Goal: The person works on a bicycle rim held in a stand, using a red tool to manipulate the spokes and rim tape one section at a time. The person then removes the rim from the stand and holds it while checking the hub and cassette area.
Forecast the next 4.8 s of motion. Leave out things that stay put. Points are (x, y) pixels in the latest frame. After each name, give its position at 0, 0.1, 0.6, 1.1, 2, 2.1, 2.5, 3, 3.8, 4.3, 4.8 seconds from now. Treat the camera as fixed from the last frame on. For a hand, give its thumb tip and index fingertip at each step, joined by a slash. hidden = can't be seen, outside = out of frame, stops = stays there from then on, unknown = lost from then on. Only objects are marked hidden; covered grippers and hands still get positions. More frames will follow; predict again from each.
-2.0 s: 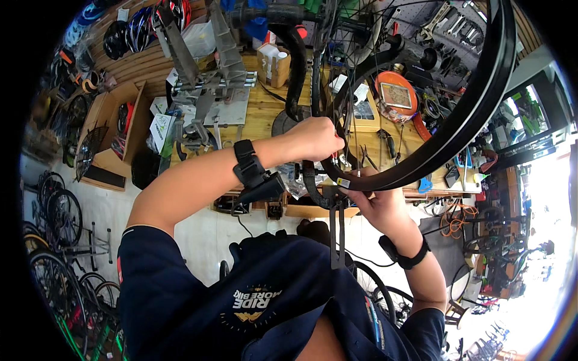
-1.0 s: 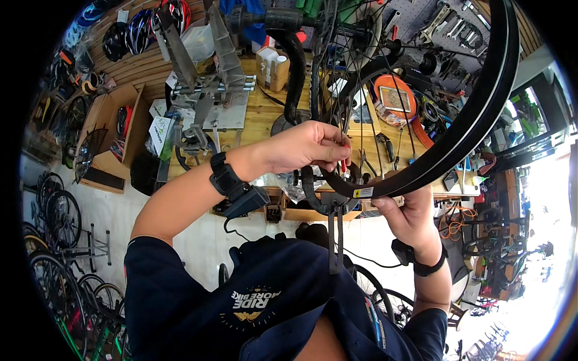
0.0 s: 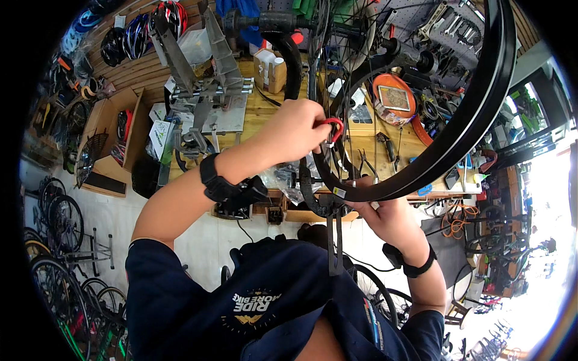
red spoke wrench: (332, 129) (332, 127) (333, 156) (341, 161) (343, 158) (339, 157) (338, 158) (342, 157) (341, 162) (338, 151) (343, 160)
left hand: (330, 128)/(322, 134) (327, 126)/(325, 133) (337, 154)/(342, 157) (339, 168)/(345, 166) (346, 164)/(355, 163) (343, 167)/(353, 163) (351, 166)/(348, 161) (354, 168)/(350, 164) (355, 167)/(348, 166) (345, 156)/(336, 144) (348, 169)/(356, 166)
right hand: (351, 202)/(352, 189) (347, 199)/(348, 185) (347, 196)/(344, 182) (346, 194)/(345, 183) (346, 195)/(345, 182) (347, 199)/(346, 182) (347, 200)/(348, 186) (348, 193)/(346, 182) (347, 191)/(345, 182) (374, 213)/(381, 181) (424, 183)/(439, 112)

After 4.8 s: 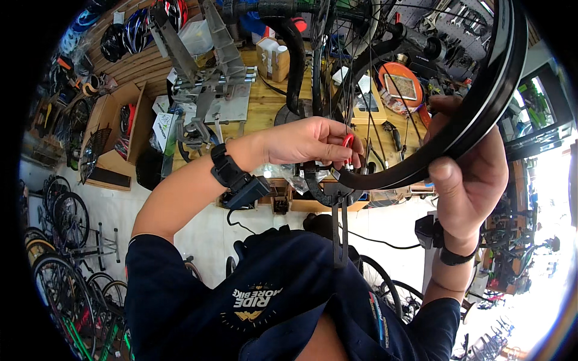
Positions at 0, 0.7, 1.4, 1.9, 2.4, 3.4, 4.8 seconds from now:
red spoke wrench: (348, 147) (342, 142) (422, 114) (457, 16) (389, 149) (334, 140) (348, 146)
black spoked bicycle wheel: (415, 81) (413, 82) (412, 76) (406, 76) (409, 78) (413, 74) (409, 67)
left hand: (353, 156)/(362, 153) (354, 153)/(332, 149) (441, 100)/(426, 129) (464, 8)/(462, 32) (408, 137)/(382, 152) (339, 150)/(344, 141) (353, 153)/(365, 145)
right hand: (435, 168)/(449, 95) (386, 187)/(396, 157) (464, 156)/(465, 87) (468, 161)/(451, 104) (463, 170)/(445, 136) (391, 195)/(394, 168) (394, 189)/(392, 172)

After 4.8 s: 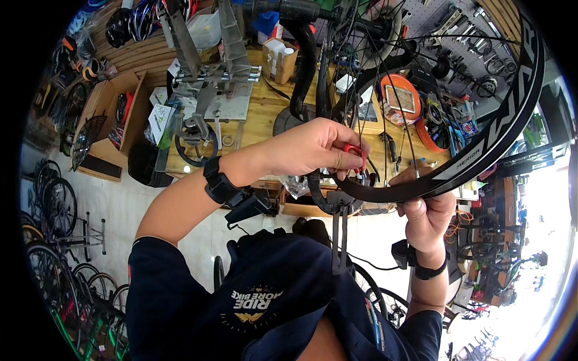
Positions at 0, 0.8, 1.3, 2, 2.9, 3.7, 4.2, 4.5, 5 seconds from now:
red spoke wrench: (356, 157) (362, 159) (363, 167) (353, 152) (363, 160) (350, 167) (404, 149) (406, 152) (357, 160)
black spoked bicycle wheel: (425, 88) (426, 88) (428, 91) (425, 90) (428, 100) (426, 97) (433, 105) (432, 103) (428, 99)
left hand: (360, 164)/(371, 157) (375, 157)/(375, 157) (369, 153)/(373, 160) (365, 160)/(331, 162) (371, 158)/(371, 163) (369, 160)/(351, 163) (401, 133)/(416, 129) (400, 138)/(418, 134) (355, 167)/(372, 156)
right hand: (401, 202)/(398, 186) (407, 200)/(400, 184) (404, 198)/(398, 182) (372, 201)/(376, 187) (399, 204)/(399, 182) (385, 200)/(386, 185) (525, 124)/(472, 103) (516, 124)/(467, 109) (397, 202)/(389, 184)

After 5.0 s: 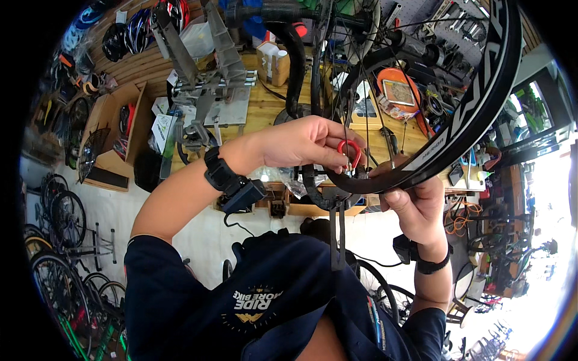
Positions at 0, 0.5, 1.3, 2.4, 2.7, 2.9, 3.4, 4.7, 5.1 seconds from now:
red spoke wrench: (350, 153) (361, 155) (353, 155) (337, 144) (333, 142) (334, 143) (339, 144) (342, 157) (350, 156)
black spoked bicycle wheel: (412, 85) (413, 81) (410, 74) (411, 81) (413, 81) (413, 81) (414, 77) (412, 73) (412, 72)
left hand: (347, 161)/(365, 149) (354, 147)/(375, 143) (349, 154)/(367, 149) (346, 146)/(325, 148) (340, 147)/(330, 151) (331, 146)/(335, 146) (338, 141)/(347, 143) (350, 142)/(361, 160) (358, 139)/(367, 157)
right hand: (388, 192)/(380, 175) (415, 182)/(399, 160) (390, 198)/(387, 179) (351, 193)/(351, 179) (351, 191)/(350, 175) (352, 193)/(351, 175) (354, 191)/(359, 177) stops

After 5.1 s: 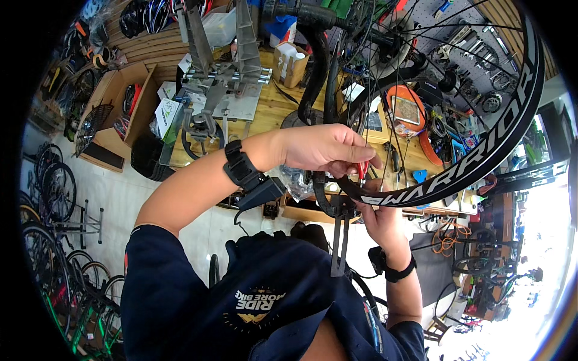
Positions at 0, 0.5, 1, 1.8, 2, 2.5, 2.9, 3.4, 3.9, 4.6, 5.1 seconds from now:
red spoke wrench: (363, 168) (361, 161) (362, 165) (360, 162) (362, 165) (352, 156) (351, 153) (351, 159) (351, 160) (313, 128) (318, 130)
black spoked bicycle wheel: (429, 95) (430, 97) (430, 97) (439, 114) (436, 114) (430, 105) (430, 105) (433, 106) (433, 108) (428, 102) (433, 106)
left hand: (374, 152)/(378, 170) (381, 163)/(353, 172) (374, 166)/(359, 171) (371, 165)/(369, 166) (373, 165)/(377, 167) (361, 165)/(333, 153) (361, 161)/(334, 158) (351, 160)/(363, 157) (354, 168)/(352, 161) (317, 127)/(310, 128) (322, 127)/(315, 130)
right hand: (358, 199)/(363, 190) (359, 200)/(363, 190) (357, 201)/(363, 190) (439, 193)/(462, 135) (447, 183)/(459, 135) (387, 206)/(401, 178) (386, 205)/(397, 181) (391, 206)/(411, 173) (405, 206)/(420, 176) (359, 199)/(365, 188) unknown

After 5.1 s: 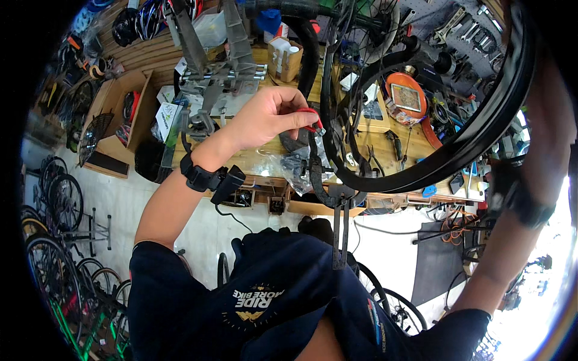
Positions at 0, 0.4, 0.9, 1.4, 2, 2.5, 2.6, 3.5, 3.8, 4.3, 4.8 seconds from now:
red spoke wrench: (311, 120) (299, 122) (307, 125) (300, 131) (271, 143) (264, 150) (264, 157) hidden hidden (290, 181) hidden
left hand: (314, 117)/(308, 121) (301, 117)/(300, 120) (308, 126)/(315, 124) (301, 129)/(306, 128) (269, 142)/(274, 139) (264, 143)/(272, 142) (266, 148)/(274, 149) (308, 171)/(297, 177) (313, 164)/(304, 168) (309, 155)/(303, 173) (309, 172)/(305, 171)

